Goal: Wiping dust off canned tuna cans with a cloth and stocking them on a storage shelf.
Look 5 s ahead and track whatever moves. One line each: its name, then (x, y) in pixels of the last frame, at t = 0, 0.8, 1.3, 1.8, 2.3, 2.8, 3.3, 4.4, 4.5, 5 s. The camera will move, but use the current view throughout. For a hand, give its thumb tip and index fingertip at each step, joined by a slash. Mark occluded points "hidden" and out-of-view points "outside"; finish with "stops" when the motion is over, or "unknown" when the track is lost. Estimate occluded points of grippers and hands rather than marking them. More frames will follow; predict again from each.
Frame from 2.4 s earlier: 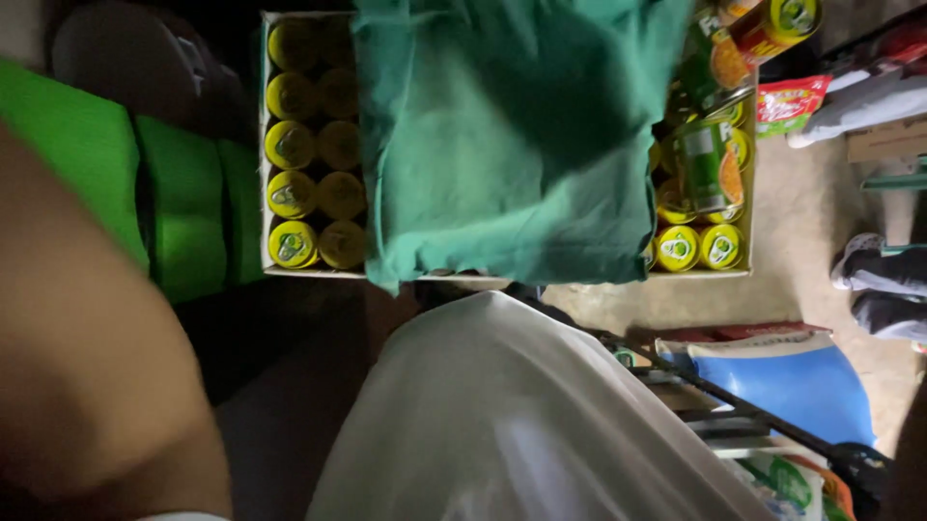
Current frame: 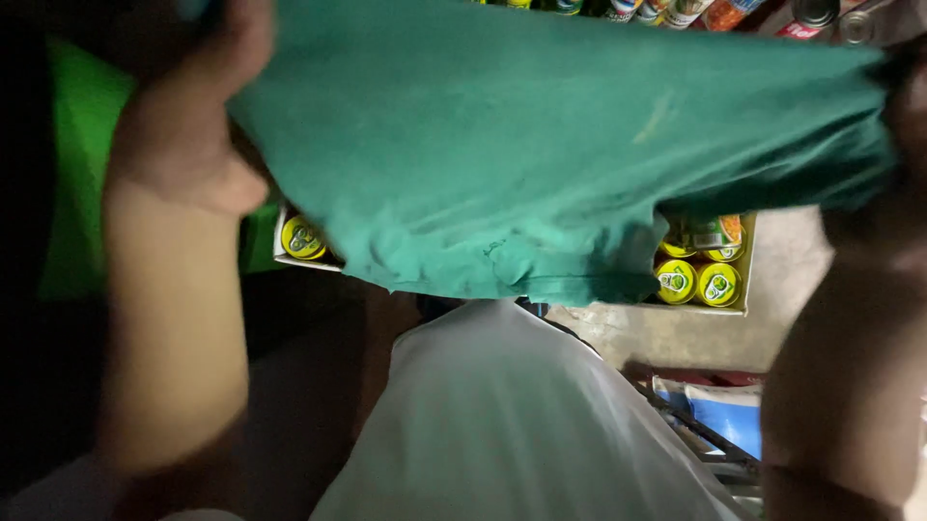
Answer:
green cloth: (521, 145) (541, 299) (658, 65) (505, 196) (516, 150) (536, 94) (459, 186) (477, 225) (468, 240) (504, 291)
left hand: (253, 49)/(264, 17) (580, 413)/(576, 343) (340, 245)/(401, 226) (448, 275)/(471, 266) (514, 169)/(486, 78) (503, 219)/(487, 139) (378, 246)/(473, 135) (513, 281)/(500, 257) (482, 231)/(495, 207) (513, 208)/(526, 198)
right hand: outside/(903, 72) (552, 331)/(595, 165) outside (632, 304)/(603, 242) (499, 117)/(505, 52) (567, 116)/(584, 50) (439, 284)/(461, 212) (475, 308)/(519, 204) (479, 291)/(512, 224) (518, 313)/(553, 261)

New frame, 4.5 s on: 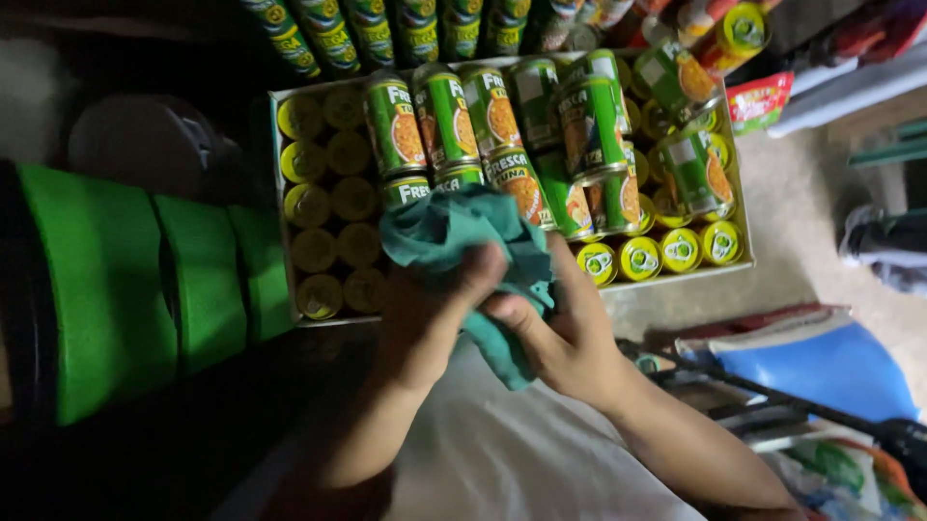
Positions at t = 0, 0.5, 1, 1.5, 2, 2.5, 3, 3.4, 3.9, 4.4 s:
green cloth: (471, 260) (533, 286) (587, 342) (653, 349) (757, 153) (755, 149) (670, 118) (595, 79) (567, 178) (553, 235)
green Fresca tuna can: (591, 127) (591, 127) (591, 127) (591, 127) (591, 127) (590, 111) (569, 145) (521, 147) (526, 100) (511, 122)
left hand: (492, 254)/(496, 228) (513, 225)/(522, 211) (584, 310)/(591, 284) (651, 359)/(640, 298) (714, 216)/(670, 177) (634, 138)/(591, 60) (534, 109)/(568, 95) (483, 117)/(512, 102) (466, 73)/(557, 67) (449, 95)/(531, 81)
right hand: (502, 311)/(514, 239) (541, 321)/(561, 262) (590, 428)/(615, 354) (691, 343)/(630, 299) (788, 165)/(781, 101) (747, 166)/(789, 121) (647, 146)/(710, 83) (574, 148)/(578, 55) (577, 218)/(558, 155) (570, 253)/(555, 209)

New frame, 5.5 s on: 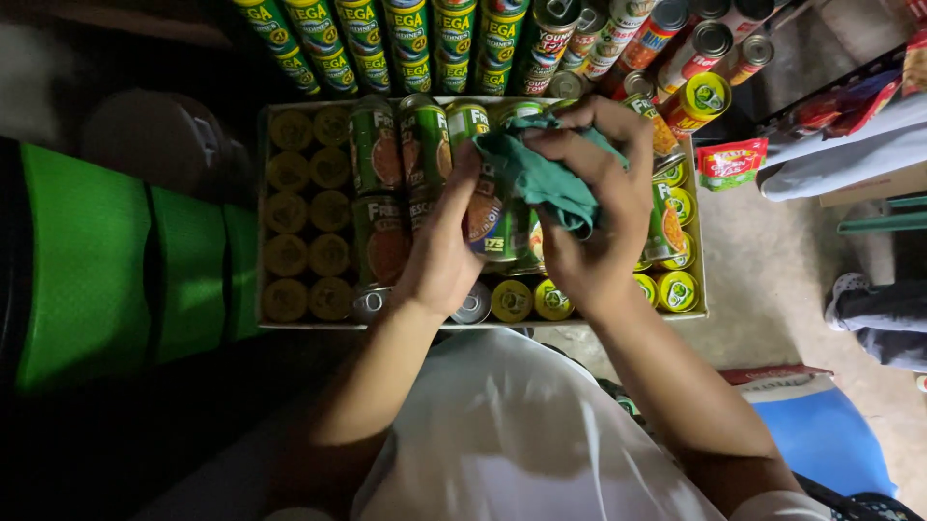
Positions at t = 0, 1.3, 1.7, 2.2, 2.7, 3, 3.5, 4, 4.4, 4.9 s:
green cloth: (547, 171) (402, 230) (410, 259) (474, 272) (535, 311) (474, 291) (485, 289) (487, 269) (474, 274) (547, 290)
green Fresca tuna can: (492, 210) (328, 166) (350, 172) (384, 214) (390, 279) (391, 261) (398, 249) (408, 240) stops
left hand: (460, 162)/(497, 137) (285, 170)/(361, 147) (315, 176)/(381, 144) (348, 222)/(389, 175) (417, 285)/(381, 230) (422, 264)/(422, 206) (414, 243)/(429, 204) (401, 238)/(429, 200) (406, 245)/(417, 206) (444, 275)/(404, 192)
right hand: (528, 209)/(531, 154) (388, 244)/(402, 191) (398, 282)/(403, 213) (432, 298)/(463, 239) (503, 314)/(531, 272) (445, 311)/(464, 249) (442, 279)/(473, 239) (470, 263)/(479, 219) (452, 288)/(463, 243) (540, 269)/(574, 234)

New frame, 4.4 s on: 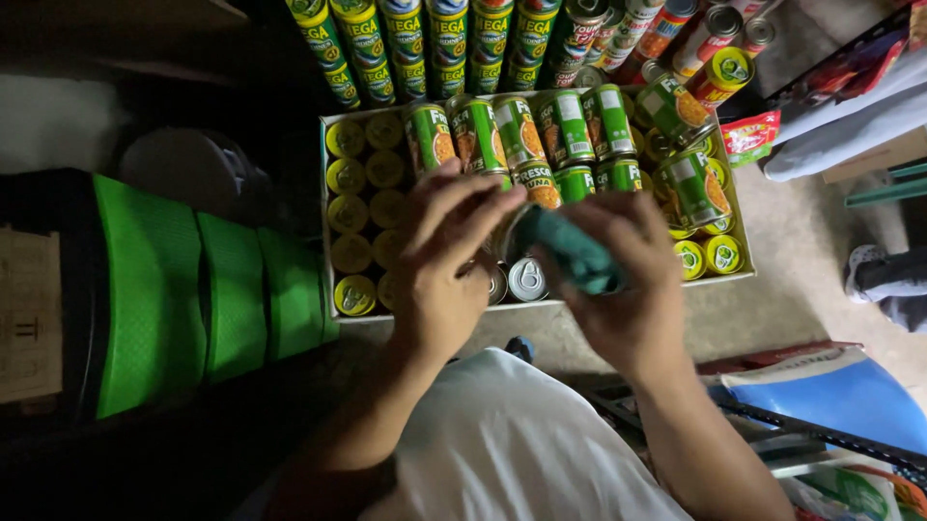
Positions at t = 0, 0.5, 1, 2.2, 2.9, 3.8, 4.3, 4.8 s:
green cloth: (565, 249) (633, 259) (597, 270) (915, 1) outside outside outside outside
green Fresca tuna can: (500, 232) (504, 227) (493, 203) outside outside outside stops
left hand: (490, 233)/(515, 188) (534, 254)/(504, 176) (486, 207)/(471, 147) outside outside outside outside outside
right hand: (541, 267)/(556, 220) (628, 237)/(650, 205) (560, 255)/(580, 233) (830, 18)/outside outside outside outside outside

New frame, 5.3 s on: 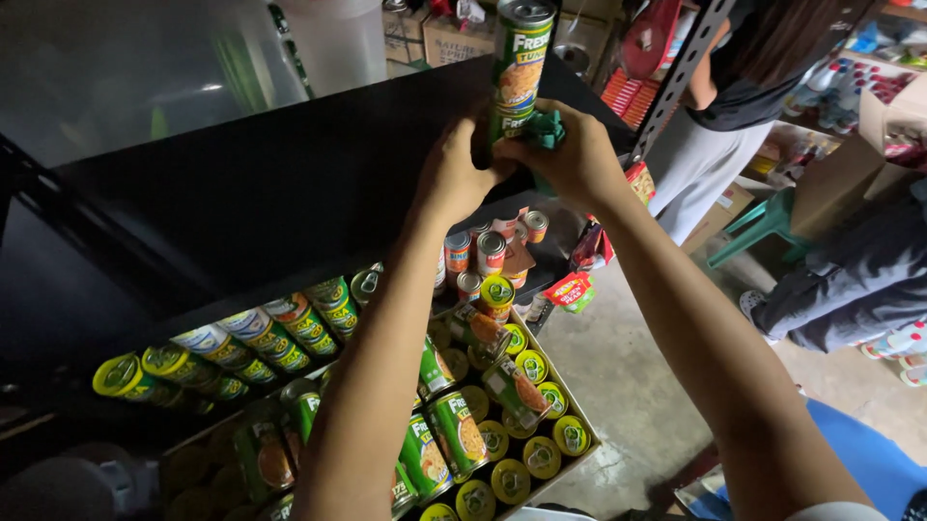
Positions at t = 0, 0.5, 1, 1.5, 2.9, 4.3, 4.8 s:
green cloth: (545, 133) (560, 148) (557, 241) (554, 326) (595, 329) outside outside
green Fresca tuna can: (384, 472) (384, 472) (384, 472) (384, 472) (384, 472) outside outside
left hand: (509, 164)/(482, 102) (490, 168)/(454, 120) (361, 389)/(355, 343) (385, 415)/(372, 365) (447, 506)/(402, 418) outside/(349, 504) outside/(378, 489)
right hand: (504, 151)/(517, 110) (530, 168)/(541, 131) (622, 218)/(615, 206) (534, 329)/(540, 309) (571, 322)/(579, 307) outside outside/(400, 508)

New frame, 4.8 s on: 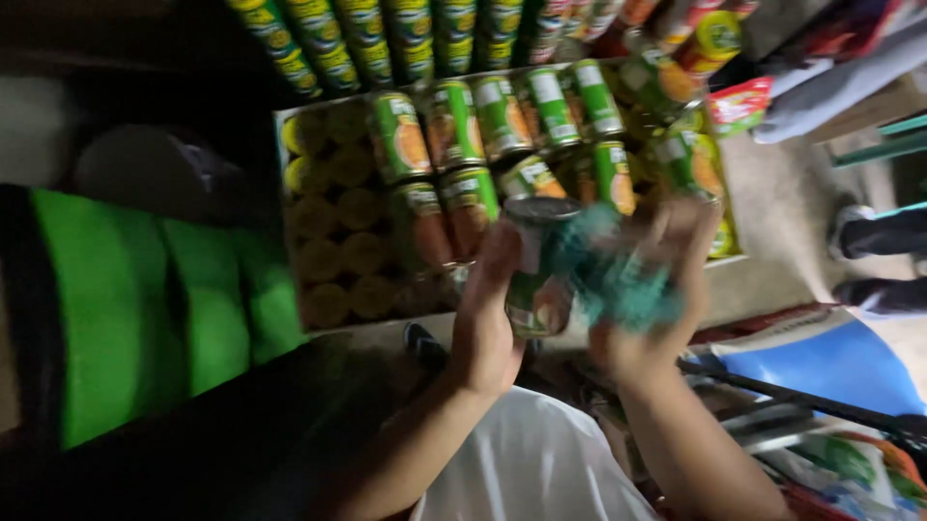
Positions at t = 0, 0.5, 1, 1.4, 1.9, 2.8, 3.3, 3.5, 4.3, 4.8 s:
green cloth: (616, 271) (710, 229) (613, 287) (637, 287) (660, 296) (622, 312) (676, 312) (659, 295) (643, 304) (636, 300)
green Fresca tuna can: (540, 265) (599, 246) (575, 251) (590, 239) (561, 222) (543, 222) (579, 246) (578, 250) (592, 247) (578, 254)
left hand: (498, 244)/(529, 214) (560, 203)/(608, 190) (535, 197)/(611, 199) (561, 190)/(628, 193) (550, 227)/(567, 192) (544, 242)/(524, 177) (567, 271)/(617, 206) (586, 260)/(640, 215) (585, 249)/(636, 211) (575, 271)/(632, 225)
right hand: (564, 284)/(618, 211) (684, 231)/(785, 148) (628, 288)/(706, 242) (627, 300)/(745, 228) (629, 293)/(670, 254) (585, 305)/(630, 277) (631, 307)/(689, 287) (645, 301)/(679, 272) (607, 307)/(641, 287) (619, 315)/(656, 289)

